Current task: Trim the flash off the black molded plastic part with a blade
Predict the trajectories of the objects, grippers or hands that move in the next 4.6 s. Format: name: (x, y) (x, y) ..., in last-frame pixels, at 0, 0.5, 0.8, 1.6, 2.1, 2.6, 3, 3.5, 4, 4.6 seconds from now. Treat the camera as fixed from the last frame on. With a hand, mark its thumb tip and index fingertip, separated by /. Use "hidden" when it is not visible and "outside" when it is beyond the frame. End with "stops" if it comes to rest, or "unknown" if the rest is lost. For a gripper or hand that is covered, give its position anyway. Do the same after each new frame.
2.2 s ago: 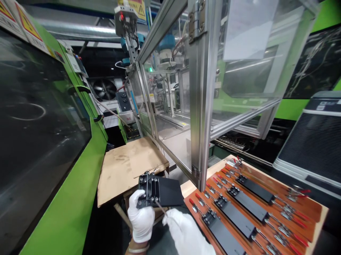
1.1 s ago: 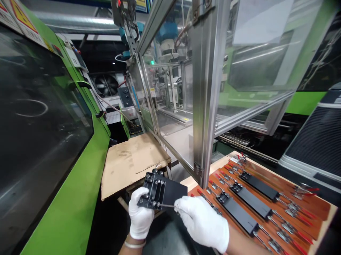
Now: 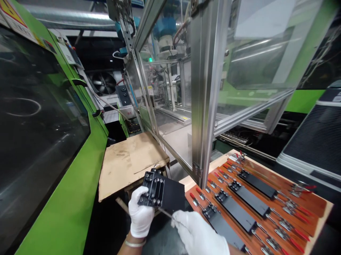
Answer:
black molded plastic part: (164, 193) (164, 191) (166, 188) (164, 181) (163, 184) (181, 228) (203, 247) (209, 231) (208, 222) (210, 219)
thin metal trimming blade: (169, 215) (175, 200) (174, 203) (168, 200) (150, 224) (185, 207) (208, 225) (209, 224) (210, 224) (211, 213)
left hand: (151, 194)/(147, 189) (152, 193)/(152, 189) (152, 189)/(152, 185) (152, 186)/(148, 181) (149, 188)/(145, 184) (160, 215)/(156, 213) (181, 229)/(176, 228) (189, 224)/(187, 219) (193, 217)/(191, 210) (193, 216)/(193, 208)
right hand: (180, 221)/(175, 227) (190, 208)/(185, 209) (191, 212)/(187, 215) (174, 210)/(168, 214) (158, 216)/(155, 226) (190, 211)/(189, 224) (217, 234)/(215, 249) (225, 239)/(220, 248) (218, 222)/(215, 234) (220, 211)/(216, 221)

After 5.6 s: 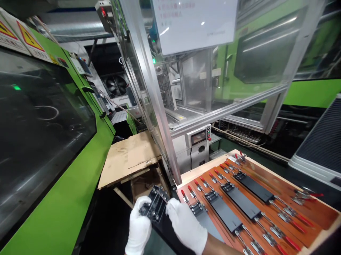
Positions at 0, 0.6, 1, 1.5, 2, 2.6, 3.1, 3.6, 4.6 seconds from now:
black molded plastic part: (163, 216) (160, 216) (160, 217) (166, 228) (162, 231) (154, 233) (147, 242) (147, 218) (131, 205)
thin metal trimming blade: (164, 199) (156, 215) (155, 227) (176, 193) (166, 199) (163, 221) (169, 227) (169, 200) (166, 216)
left hand: (148, 216)/(150, 205) (146, 216)/(147, 207) (146, 216)/(146, 208) (149, 219)/(149, 213) (144, 221)/(143, 216) (143, 229)/(140, 221) (136, 212)/(130, 205) (152, 236)/(162, 231) (142, 226)/(145, 222)
right hand: (170, 203)/(168, 215) (162, 216)/(159, 228) (162, 222)/(162, 233) (162, 206)/(172, 206) (160, 210)/(172, 214) (147, 250)/(159, 237) outside/(166, 243) (169, 213)/(170, 217) (167, 221)/(159, 220)

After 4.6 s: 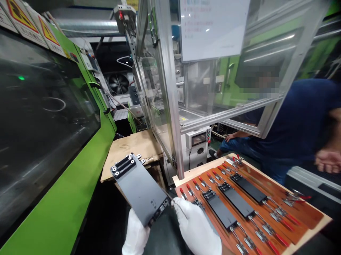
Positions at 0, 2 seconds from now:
black molded plastic part: (141, 191) (151, 190)
left hand: (151, 209)/(154, 205) (150, 215)/(155, 216)
right hand: (174, 204)/(166, 205) (183, 203)/(177, 209)

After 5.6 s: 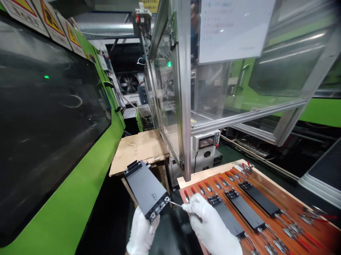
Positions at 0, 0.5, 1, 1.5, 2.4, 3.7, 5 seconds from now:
black molded plastic part: (146, 190) (140, 186) (141, 183) (139, 180) (142, 180) (143, 181) (144, 183)
thin metal trimming blade: (180, 206) (176, 207) (170, 212) (169, 212) (173, 209) (176, 193) (183, 190)
left hand: (156, 209)/(158, 204) (154, 204)/(157, 202) (154, 197)/(157, 195) (155, 193)/(158, 194) (156, 193)/(159, 191) (159, 195)/(161, 193) (159, 198)/(161, 194)
right hand: (190, 212)/(186, 217) (183, 209)/(182, 217) (175, 215)/(179, 225) (175, 211)/(179, 220) (178, 211)/(178, 216) (182, 195)/(178, 202) (186, 193)/(181, 198)

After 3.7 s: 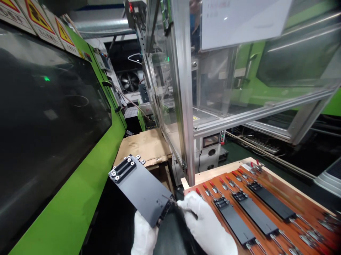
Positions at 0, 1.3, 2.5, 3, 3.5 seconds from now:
black molded plastic part: (142, 191) (142, 193) hidden (194, 198) (230, 251)
thin metal trimming blade: (178, 205) (186, 200) (184, 200) (210, 215) outside
right hand: (185, 207)/(181, 215) (190, 204)/(184, 210) (185, 207)/(181, 200) (202, 210)/(207, 210) outside/(233, 253)

